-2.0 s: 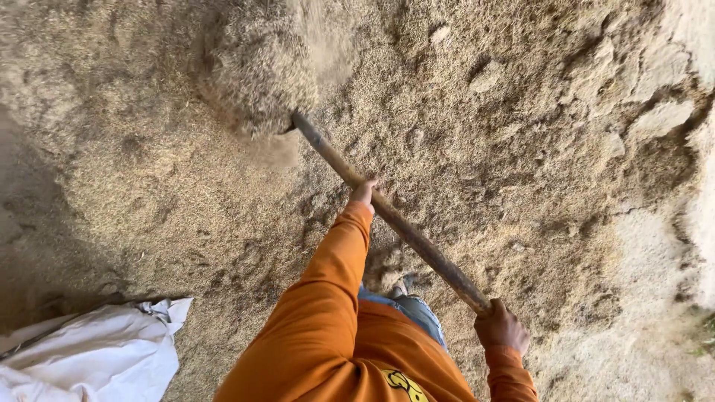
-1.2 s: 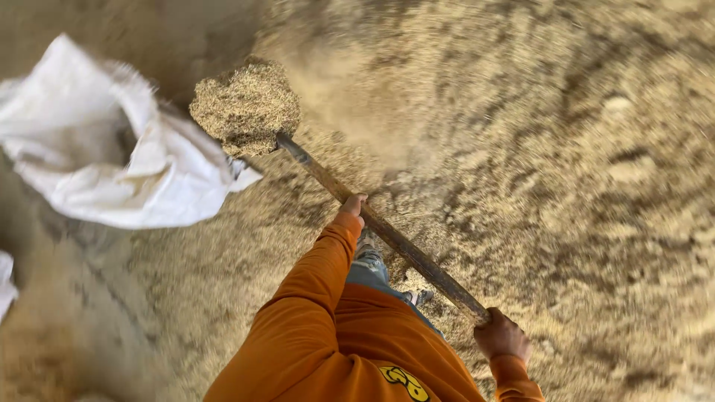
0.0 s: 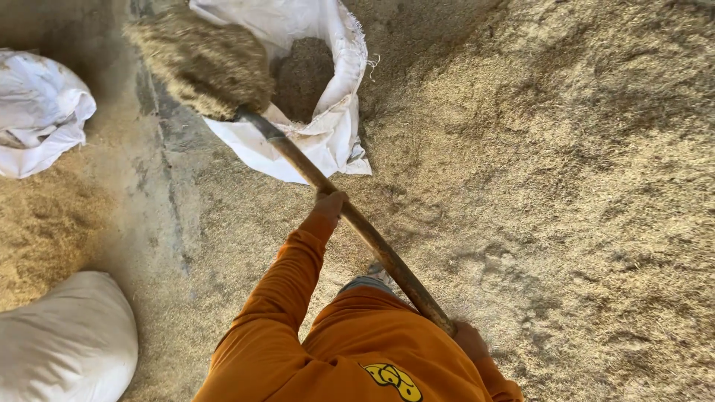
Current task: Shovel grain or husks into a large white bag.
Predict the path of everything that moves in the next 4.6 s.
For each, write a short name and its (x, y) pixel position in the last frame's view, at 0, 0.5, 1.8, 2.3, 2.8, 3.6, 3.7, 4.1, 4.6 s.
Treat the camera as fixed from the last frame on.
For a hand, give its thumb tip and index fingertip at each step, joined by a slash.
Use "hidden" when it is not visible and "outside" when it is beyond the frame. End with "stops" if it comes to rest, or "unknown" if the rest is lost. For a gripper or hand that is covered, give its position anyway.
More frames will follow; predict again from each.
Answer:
wooden-handled metal shovel: (299, 162) (324, 156) outside outside outside (641, 298) (637, 304) (633, 318) (530, 305)
left hand: (347, 196)/(334, 195) (361, 187)/(349, 187) outside outside outside (631, 317)/(617, 316) (631, 325)/(619, 324) (634, 338)/(612, 337) (527, 296)/(522, 300)
right hand: (444, 330)/(448, 325) (439, 344)/(441, 349) outside unknown

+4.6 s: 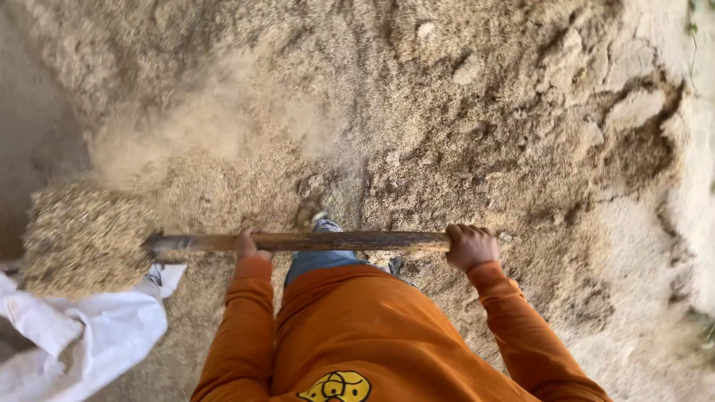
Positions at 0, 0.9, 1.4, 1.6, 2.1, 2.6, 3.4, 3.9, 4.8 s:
wooden-handled metal shovel: (223, 242) outside outside (21, 360) (37, 367) (110, 326) (433, 181) (450, 88) (316, 103)
left hand: (251, 226)/(258, 227) outside (52, 378)/(75, 373) (70, 331)/(77, 333) (94, 333)/(94, 353) (159, 298)/(162, 298) (454, 195)/(448, 202) (471, 84)/(465, 98) (339, 109)/(331, 121)
right hand: (453, 239)/(453, 238) (219, 257)/(222, 254) (228, 279)/(228, 271) (245, 292)/(252, 281) (265, 307)/(274, 304) (354, 261)/(352, 253) unknown

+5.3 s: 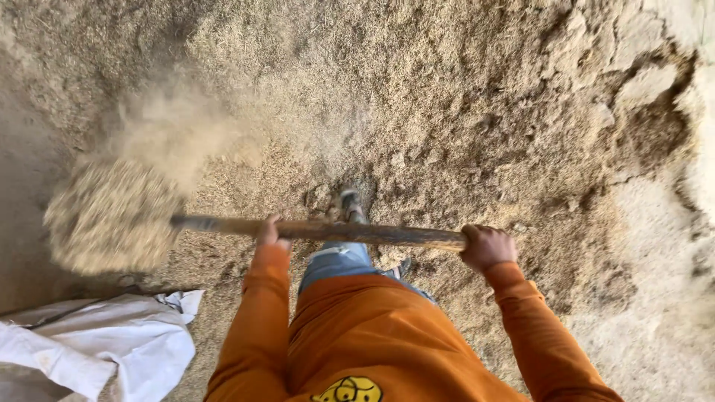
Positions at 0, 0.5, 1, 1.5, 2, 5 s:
wooden-handled metal shovel: (248, 228) (218, 397) outside outside outside (246, 188)
left hand: (277, 213)/(283, 225) (245, 345)/(249, 345) outside outside (112, 372)/(123, 385) (289, 176)/(292, 187)
right hand: (471, 236)/(467, 236) (365, 247)/(369, 242) (256, 292)/(253, 288) (277, 312)/(275, 301) (305, 324)/(308, 311) (422, 184)/(425, 188)

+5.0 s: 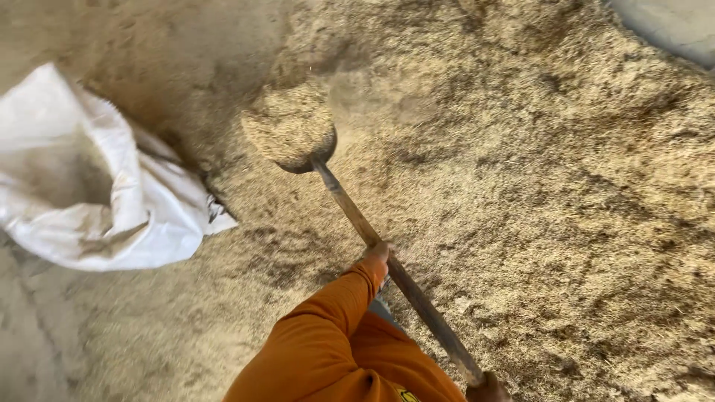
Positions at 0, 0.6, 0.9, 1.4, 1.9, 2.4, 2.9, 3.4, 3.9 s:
wooden-handled metal shovel: (357, 219) (233, 320) (178, 357) (117, 276) (125, 281) (196, 362) (296, 306) (443, 324) (419, 269)
left hand: (393, 244)/(384, 249) (281, 296)/(283, 301) (231, 319)/(237, 322) (181, 271)/(177, 285) (185, 281)/(188, 282) (234, 325)/(243, 329) (330, 297)/(336, 302) (471, 355)/(463, 361) (444, 292)/(436, 298)
right hand: (482, 373)/(480, 376) (432, 353)/(429, 344) (378, 349)/(378, 336) (301, 344)/(311, 331) (308, 358)/(310, 349) (380, 389)/(384, 368) outside outside outside

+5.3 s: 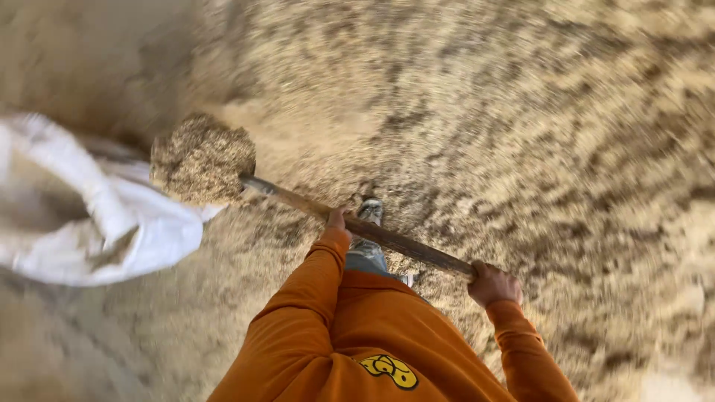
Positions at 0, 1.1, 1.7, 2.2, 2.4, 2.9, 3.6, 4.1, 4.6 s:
wooden-handled metal shovel: (315, 209) (133, 271) (159, 269) (239, 281) (279, 265) (413, 219) (445, 201) (392, 99) (382, 121)
left hand: (343, 202)/(347, 209) (189, 242)/(196, 247) (195, 251)/(211, 254) (272, 247)/(278, 251) (312, 241)/(314, 247) (438, 226)/(435, 232) (468, 218)/(463, 226) (412, 115)/(407, 124) (413, 144)/(408, 153)
right hand: (473, 274)/(470, 270) (302, 266)/(306, 252) (334, 267)/(336, 263) (400, 294)/(409, 270) (460, 322)/(469, 296) outside (539, 396)/outside (463, 251)/(466, 253) (470, 252)/(469, 262)

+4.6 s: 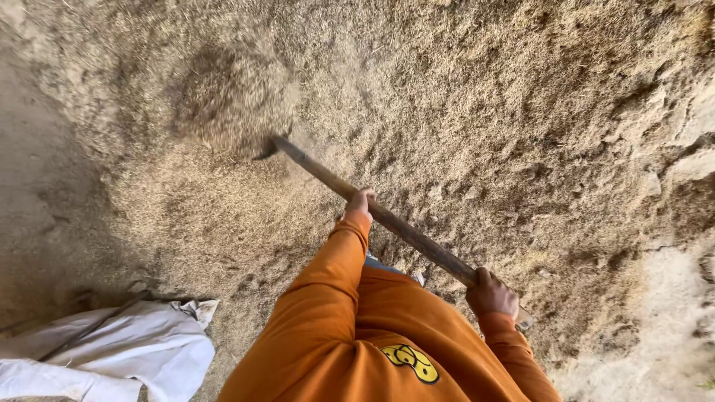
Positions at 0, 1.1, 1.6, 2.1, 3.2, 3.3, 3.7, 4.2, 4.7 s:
wooden-handled metal shovel: (333, 182) (291, 373) outside outside (325, 329) (338, 303) (417, 263) (381, 236) (301, 191)
left hand: (370, 185)/(368, 192) (307, 323)/(315, 322) (262, 395)/(270, 395) outside (344, 298)/(348, 296) (366, 282)/(367, 287) (434, 249)/(434, 259) (411, 239)/(409, 248) (326, 186)/(330, 190)
right hand: (474, 272)/(477, 278) (448, 300)/(452, 299) (366, 359)/(362, 348) (323, 389)/(325, 374) (526, 341)/(527, 337) (543, 352)/(544, 350) outside (552, 373)/(559, 369) (446, 284)/(453, 287)

